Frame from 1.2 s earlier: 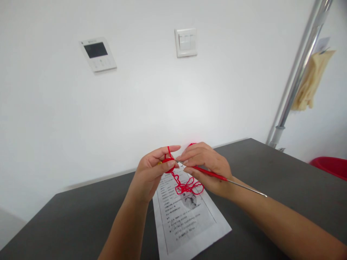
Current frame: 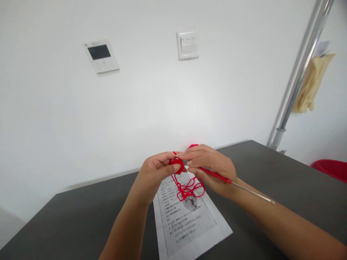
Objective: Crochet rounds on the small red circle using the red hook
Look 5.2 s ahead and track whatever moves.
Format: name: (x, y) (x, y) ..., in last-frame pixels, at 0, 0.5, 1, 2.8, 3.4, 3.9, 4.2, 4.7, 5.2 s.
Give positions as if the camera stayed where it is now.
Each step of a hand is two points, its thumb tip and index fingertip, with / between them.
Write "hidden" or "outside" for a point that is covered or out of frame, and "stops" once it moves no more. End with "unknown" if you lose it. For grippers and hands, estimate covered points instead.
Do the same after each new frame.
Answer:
red-handled crochet hook: (219, 176) (220, 158) (220, 162) (227, 187) (217, 185) (210, 181) (209, 178) (218, 164) (217, 177)
small red crocheted circle with trailing yarn: (177, 165) (176, 166) (177, 170) (183, 168) (185, 167) (180, 162) (178, 161) (176, 159) (177, 171)
left hand: (187, 165)/(187, 158) (175, 155)/(178, 153) (178, 165)/(177, 150) (177, 164)/(179, 152) (188, 161)/(182, 148) (178, 159)/(176, 145) (173, 158)/(173, 145) (172, 156)/(175, 148) (180, 169)/(183, 158)
right hand: (187, 170)/(184, 171) (193, 162)/(195, 160) (192, 165)/(192, 167) (187, 172)/(187, 172) (190, 172)/(186, 170) (184, 168)/(183, 167) (185, 168)/(183, 169) (190, 161)/(189, 163) (188, 174)/(184, 177)

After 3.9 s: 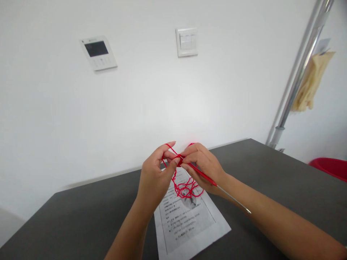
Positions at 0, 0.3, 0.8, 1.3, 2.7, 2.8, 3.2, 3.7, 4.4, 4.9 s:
red-handled crochet hook: (208, 179) (208, 176) (217, 162) (215, 175) (219, 186) (217, 185) (221, 165) (221, 157) (226, 170) (227, 164)
small red crocheted circle with trailing yarn: (178, 160) (177, 160) (174, 158) (175, 169) (174, 177) (172, 176) (165, 173) (170, 173) (174, 166) (173, 168)
left hand: (177, 157)/(175, 143) (172, 157)/(172, 143) (171, 154)/(174, 146) (179, 167)/(182, 156) (180, 176)/(189, 155) (180, 175)/(188, 153) (170, 168)/(180, 148) (176, 168)/(180, 154) (176, 161)/(177, 150) (175, 162)/(176, 153)
right hand: (182, 166)/(181, 166) (183, 166)/(182, 167) (188, 159)/(188, 161) (186, 172)/(183, 175) (186, 183)/(185, 182) (185, 180)/(184, 181) (194, 168)/(191, 168) (197, 166)/(196, 164) (192, 168)/(192, 170) (195, 171)/(194, 171)

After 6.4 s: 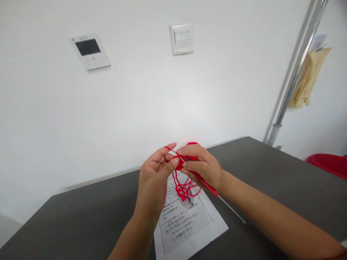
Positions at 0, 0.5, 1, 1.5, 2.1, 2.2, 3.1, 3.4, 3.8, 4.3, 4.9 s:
red-handled crochet hook: (206, 186) (202, 184) (208, 176) (210, 148) (216, 173) (216, 173) (199, 190) (209, 179) (219, 170) (219, 161) (218, 181)
small red crocheted circle with trailing yarn: (180, 162) (176, 159) (168, 158) (171, 160) (170, 164) (171, 164) (177, 165) (170, 168) (161, 170) (159, 173) (169, 169)
left hand: (180, 157)/(175, 145) (177, 156)/(172, 142) (166, 155)/(168, 145) (171, 155)/(170, 148) (172, 157)/(176, 157) (170, 154)/(175, 153) (182, 160)/(179, 145) (176, 165)/(182, 152) (167, 166)/(173, 147) (165, 172)/(174, 159) (178, 166)/(178, 153)
right hand: (181, 170)/(178, 168) (174, 168)/(176, 167) (179, 167)/(177, 168) (184, 153)/(186, 156) (182, 167)/(180, 170) (182, 166)/(181, 169) (174, 173)/(175, 174) (177, 172)/(176, 170) (182, 173)/(182, 172) (188, 171)/(187, 171) (184, 174)/(182, 177)

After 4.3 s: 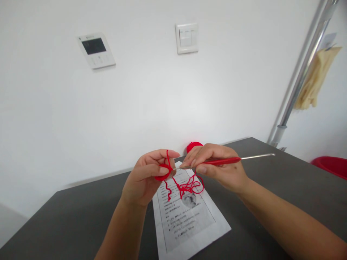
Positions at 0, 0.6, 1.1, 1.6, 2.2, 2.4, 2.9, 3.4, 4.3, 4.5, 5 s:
red-handled crochet hook: (225, 161) (224, 181) (225, 167) (222, 160) (229, 169) (227, 177) (221, 192) (214, 186) (214, 148) (212, 151) (220, 170)
small red crocheted circle with trailing yarn: (164, 172) (174, 168) (175, 168) (173, 170) (174, 169) (173, 168) (179, 170) (186, 160) (176, 157) (176, 165) (174, 163)
left hand: (170, 170)/(179, 158) (183, 165)/(183, 153) (179, 162)/(178, 153) (176, 165)/(176, 157) (177, 165)/(176, 156) (175, 164)/(173, 154) (179, 166)/(179, 153) (188, 157)/(185, 147) (173, 154)/(176, 149) (180, 163)/(181, 157) (178, 159)/(181, 157)
right hand: (194, 171)/(192, 170) (189, 173)/(187, 176) (190, 167)/(189, 167) (194, 168)/(192, 168) (192, 172)/(190, 178) (190, 174)/(186, 178) (184, 174)/(179, 176) (187, 166)/(185, 165) (187, 150)/(189, 155) (187, 154)/(187, 157) (188, 166)/(185, 168)

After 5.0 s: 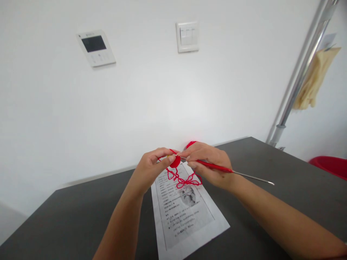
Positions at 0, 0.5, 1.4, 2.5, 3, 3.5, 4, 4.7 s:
red-handled crochet hook: (220, 168) (221, 185) (204, 186) (224, 165) (227, 164) (225, 181) (225, 161) (223, 161)
small red crocheted circle with trailing yarn: (174, 161) (175, 171) (178, 164) (163, 170) (162, 171) (171, 166) (173, 160) (176, 166)
left hand: (178, 157)/(181, 156) (181, 168)/(183, 154) (188, 162)/(189, 146) (170, 168)/(182, 154) (169, 171)/(180, 163) (182, 164)/(180, 160) (176, 156)/(177, 151) (178, 159)/(180, 151)
right hand: (189, 164)/(186, 166) (189, 176)/(186, 181) (178, 171)/(177, 171) (191, 168)/(189, 169) (195, 175)/(194, 173) (189, 173)/(185, 174) (191, 161)/(191, 162) (190, 164)/(190, 163)

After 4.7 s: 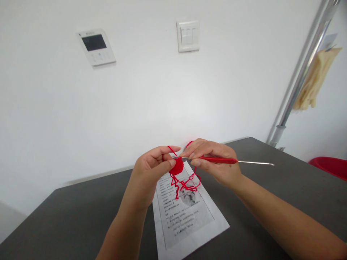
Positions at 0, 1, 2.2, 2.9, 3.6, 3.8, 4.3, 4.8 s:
red-handled crochet hook: (223, 160) (223, 157) (224, 158) (226, 158) (235, 166) (236, 166) (235, 164) (231, 166)
left hand: (179, 159)/(180, 150) (179, 161)/(179, 150) (178, 163)/(179, 151) (178, 163)/(179, 151) (176, 164)/(178, 152) (177, 164)/(177, 152) (179, 165)/(180, 153) (181, 164)/(180, 158)
right hand: (191, 164)/(191, 163) (194, 161)/(194, 160) (195, 163)/(195, 161) (197, 165)/(196, 163) (199, 173)/(197, 178) (199, 173)/(199, 178) (197, 169)/(198, 172) (195, 169)/(194, 172)

